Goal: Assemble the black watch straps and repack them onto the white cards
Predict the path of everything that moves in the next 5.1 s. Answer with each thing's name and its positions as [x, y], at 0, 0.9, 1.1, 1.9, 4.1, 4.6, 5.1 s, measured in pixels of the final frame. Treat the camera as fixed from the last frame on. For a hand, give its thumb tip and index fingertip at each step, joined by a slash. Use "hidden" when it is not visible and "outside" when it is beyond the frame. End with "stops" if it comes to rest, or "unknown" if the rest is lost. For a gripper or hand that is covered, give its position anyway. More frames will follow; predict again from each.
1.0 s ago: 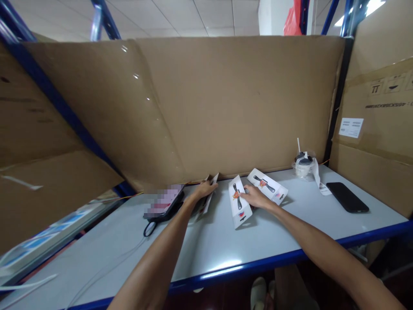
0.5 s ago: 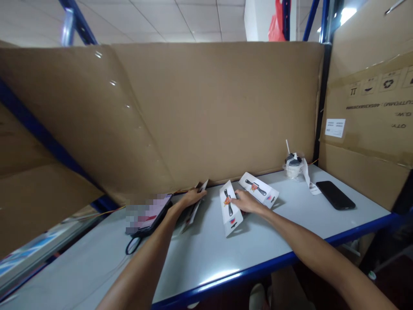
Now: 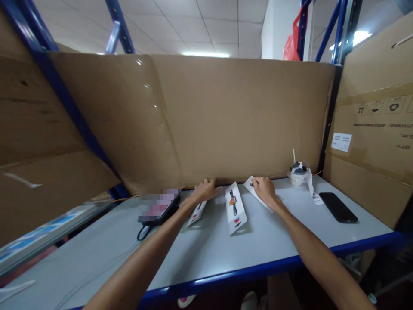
white watch strap card: [235, 208] [232, 207] [220, 206] [210, 206] stops
white watch strap card: [259, 193] [263, 193] [262, 193] [251, 192] [240, 197] [269, 194] [305, 192]
left hand: [222, 188]/[217, 181] [254, 189]/[245, 193] [243, 189]/[235, 193] unknown
right hand: [253, 178]/[253, 186] [262, 190]/[267, 189] [262, 190]/[266, 190] [256, 188]/[254, 191] [242, 215]/[239, 219] unknown

